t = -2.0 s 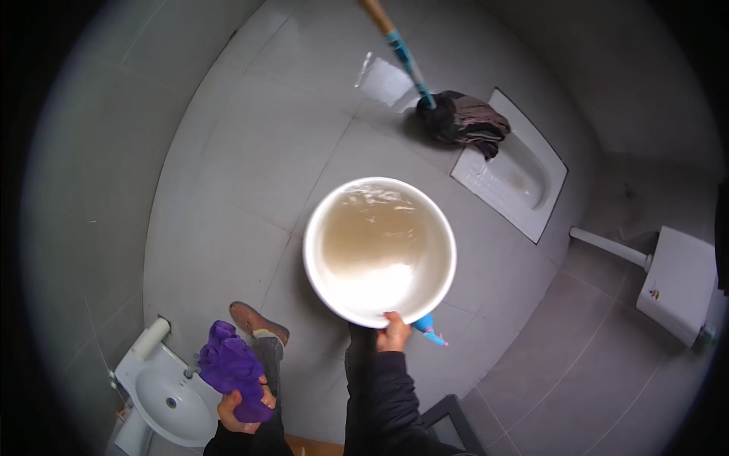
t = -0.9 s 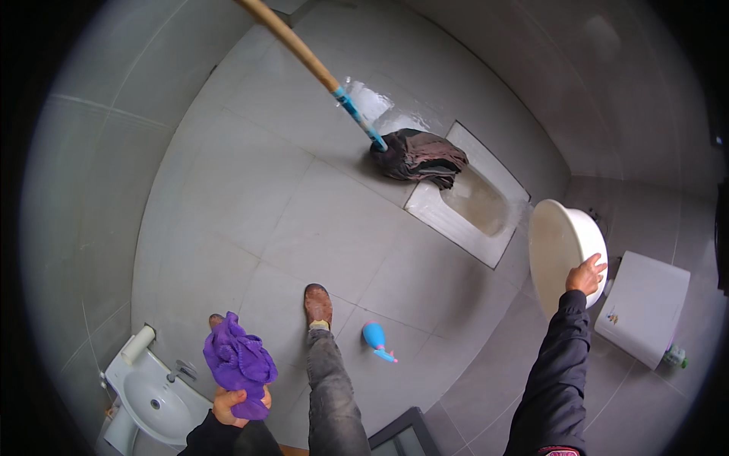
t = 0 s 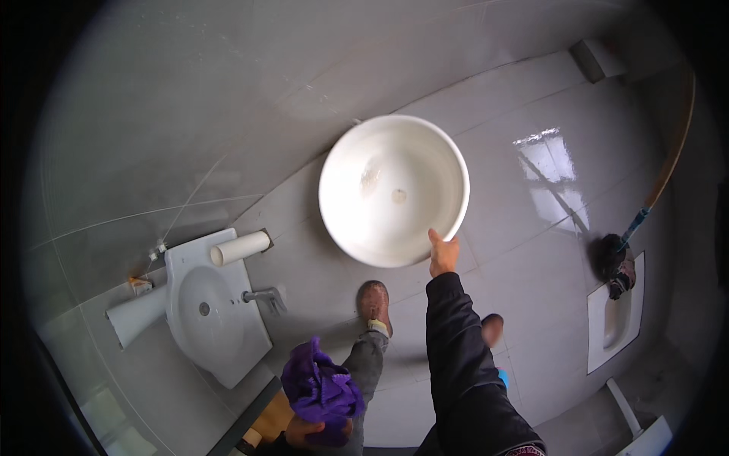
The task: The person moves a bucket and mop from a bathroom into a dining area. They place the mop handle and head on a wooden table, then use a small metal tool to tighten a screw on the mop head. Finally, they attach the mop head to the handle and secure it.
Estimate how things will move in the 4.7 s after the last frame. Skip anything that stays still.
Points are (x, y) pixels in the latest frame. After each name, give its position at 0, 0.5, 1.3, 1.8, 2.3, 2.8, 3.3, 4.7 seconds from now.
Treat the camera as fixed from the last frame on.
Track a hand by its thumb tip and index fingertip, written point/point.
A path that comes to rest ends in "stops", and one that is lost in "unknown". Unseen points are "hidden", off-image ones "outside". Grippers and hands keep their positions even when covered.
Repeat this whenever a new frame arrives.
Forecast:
purple cloth: (321, 388) (325, 380) outside outside outside outside outside outside
string mop with wooden handle: (647, 209) (647, 209) (647, 209) (647, 209) (635, 110) (631, 110) (707, 220) hidden
left hand: (319, 426)/(345, 404) (314, 412)/(350, 397) outside outside outside unknown
right hand: (430, 230)/(439, 229) (422, 291)/(440, 279) (599, 409)/(598, 401) (668, 303)/(671, 295) (658, 92)/(665, 77) (634, 57)/(631, 49) (699, 254)/(697, 255) unknown

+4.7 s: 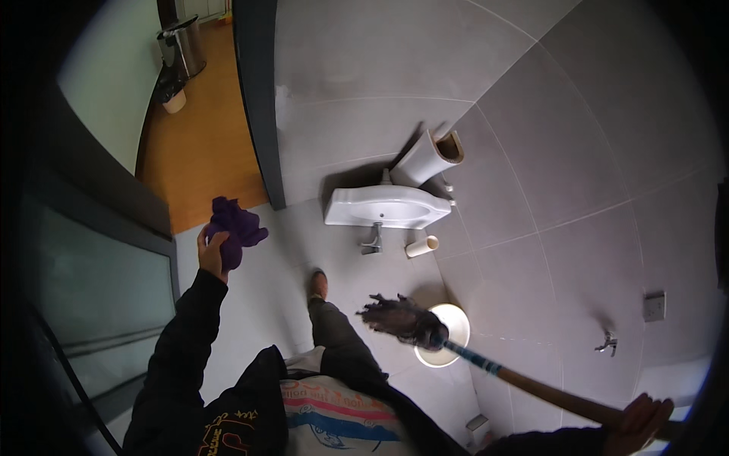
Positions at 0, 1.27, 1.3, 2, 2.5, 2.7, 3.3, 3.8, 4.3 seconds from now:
purple cloth: (233, 230) (175, 217) (175, 216) (195, 208) (187, 225) (179, 228) (194, 213) (187, 216) (187, 223)
string mop with wooden handle: (513, 377) (452, 122) (449, 120) (467, 82) (465, 104) (446, 94) (457, 66) (445, 95) (457, 106)
left hand: (222, 234)/(212, 223) (159, 220)/(155, 220) (158, 220)/(154, 219) (181, 208)/(175, 210) (172, 226)/(167, 225) (165, 230)/(158, 231) (177, 216)/(168, 217) (174, 217)/(166, 215) (175, 225)/(169, 221)
right hand: (668, 406)/(649, 417) (497, 74)/(499, 84) (495, 74)/(497, 84) (584, 21)/(580, 33) (488, 67)/(489, 78) (471, 55)/(474, 65) (526, 16)/(528, 22) (481, 60)/(484, 67) (481, 89)/(494, 98)

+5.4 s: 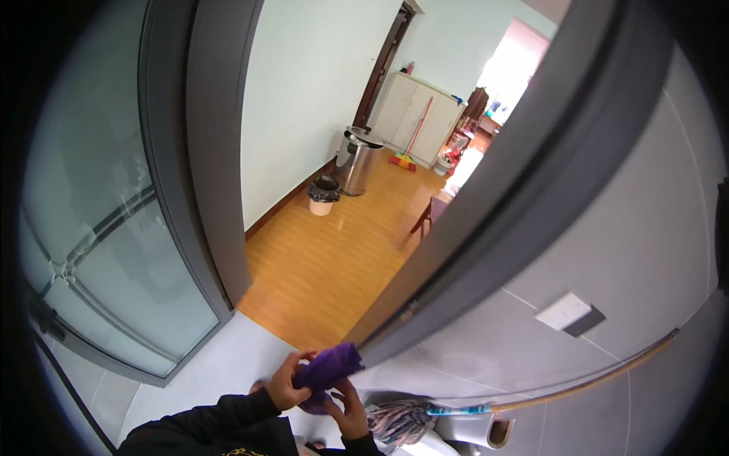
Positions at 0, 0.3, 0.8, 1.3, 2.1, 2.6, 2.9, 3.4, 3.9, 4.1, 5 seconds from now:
purple cloth: (327, 370) (290, 329) (304, 265) (324, 199) (385, 170) (429, 191) (455, 187) (464, 179) (491, 197) (503, 203) (528, 214)
left hand: (310, 390)/(314, 355) (276, 342)/(284, 317) (298, 273)/(302, 258) (317, 186)/(326, 180) (386, 170)/(403, 172) (444, 189)/(457, 193) (460, 190)/(470, 193) (473, 184)/(481, 187) (492, 195)/(497, 198) (503, 202)/(506, 205) (531, 220)/(533, 222)
right hand: (326, 399)/(337, 379) (295, 338)/(300, 326) (303, 264)/(311, 259) (340, 231)/(350, 222) (407, 184)/(412, 183) (449, 219)/(453, 220) (452, 226)/(463, 228) (471, 242)/(471, 246) (510, 271)/(509, 273) (517, 274)/(517, 277) (529, 272)/(540, 279)

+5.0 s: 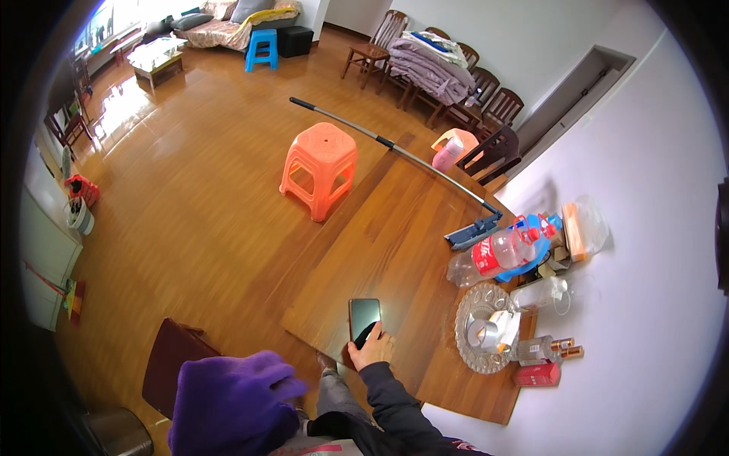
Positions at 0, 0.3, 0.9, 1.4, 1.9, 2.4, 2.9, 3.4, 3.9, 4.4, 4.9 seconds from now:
purple cloth: (233, 405) (223, 354) (216, 377) (224, 370) (225, 362) (217, 380) (270, 303) (328, 292) stops
metal telescopic mop handle: (399, 149) (399, 149) (399, 149) (397, 149) (400, 162) (400, 159) (385, 192) (397, 196) (347, 197) (344, 202) (353, 204)
flat blue-grey mop head: (472, 234) (472, 234) (472, 234) (472, 234) (472, 234) (472, 234) (472, 234) (472, 234) (482, 224) (462, 212) (412, 219)
left hand: (245, 376)/(241, 346) (249, 341)/(243, 312) (253, 339)/(239, 313) (234, 367)/(211, 345) (258, 314)/(240, 297) (254, 331)/(239, 311) (329, 304)/(324, 283) (356, 224)/(355, 198) (310, 262)/(308, 258) (312, 269)/(309, 269) (320, 269)/(319, 269)
right hand: (352, 342)/(381, 321) (350, 341)/(375, 314) (421, 196)/(427, 201) (457, 175)/(452, 178) (445, 161)/(450, 163) (434, 139)/(439, 141) (425, 168)/(426, 168) (427, 172)/(423, 167) (468, 213)/(483, 220) (452, 218)/(467, 213) (464, 201)/(474, 197)

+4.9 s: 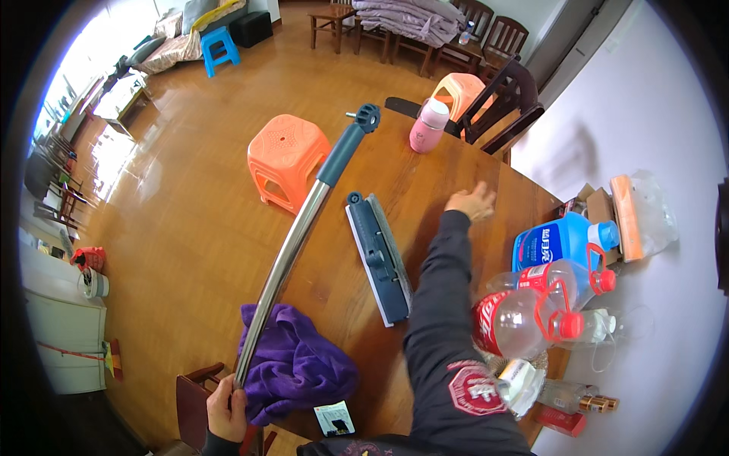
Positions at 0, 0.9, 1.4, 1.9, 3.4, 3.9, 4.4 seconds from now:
metal telescopic mop handle: (281, 268) (275, 306) (262, 373) (244, 396) (186, 354) (198, 313) (175, 273)
small pale star knob: hidden (446, 219) (421, 289) (410, 352) (337, 320) (326, 322) (305, 312)
small metal bolt: (351, 115) (369, 144) (407, 190) hidden hidden hidden hidden
left hand: (240, 391)/(242, 386) (223, 415)/(223, 403) (210, 443)/(204, 430) (196, 449)/(188, 438) (191, 416)/(184, 405) (185, 387)/(179, 375) (154, 333)/(153, 325)
right hand: (466, 195)/(480, 186) (462, 232)/(455, 200) (444, 325)/(434, 284) (422, 375)/(412, 354) (325, 323)/(326, 313) (312, 326)/(314, 315) (288, 316)/(291, 301)

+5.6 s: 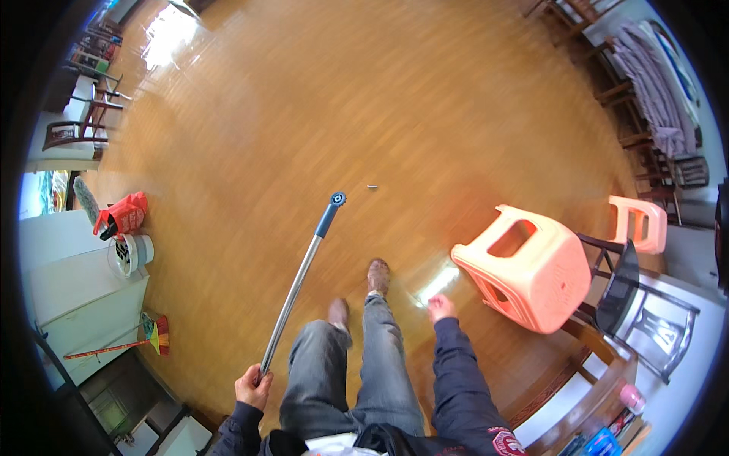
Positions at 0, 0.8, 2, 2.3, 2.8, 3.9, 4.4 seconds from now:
metal telescopic mop handle: (294, 291) (279, 249) (566, 401) (597, 407) (605, 404) (607, 392) (611, 390)
small metal bolt: (372, 187) hidden outside outside outside outside outside
left hand: (270, 376)/(266, 374) (238, 304)/(238, 302) (529, 402)/(531, 392) (589, 398)/(590, 390) (604, 390)/(608, 387) (602, 382)/(610, 380) (603, 391)/(616, 384)
right hand: (429, 303)/(430, 300) (365, 200)/(365, 199) (488, 442)/(488, 442) outside outside outside outside

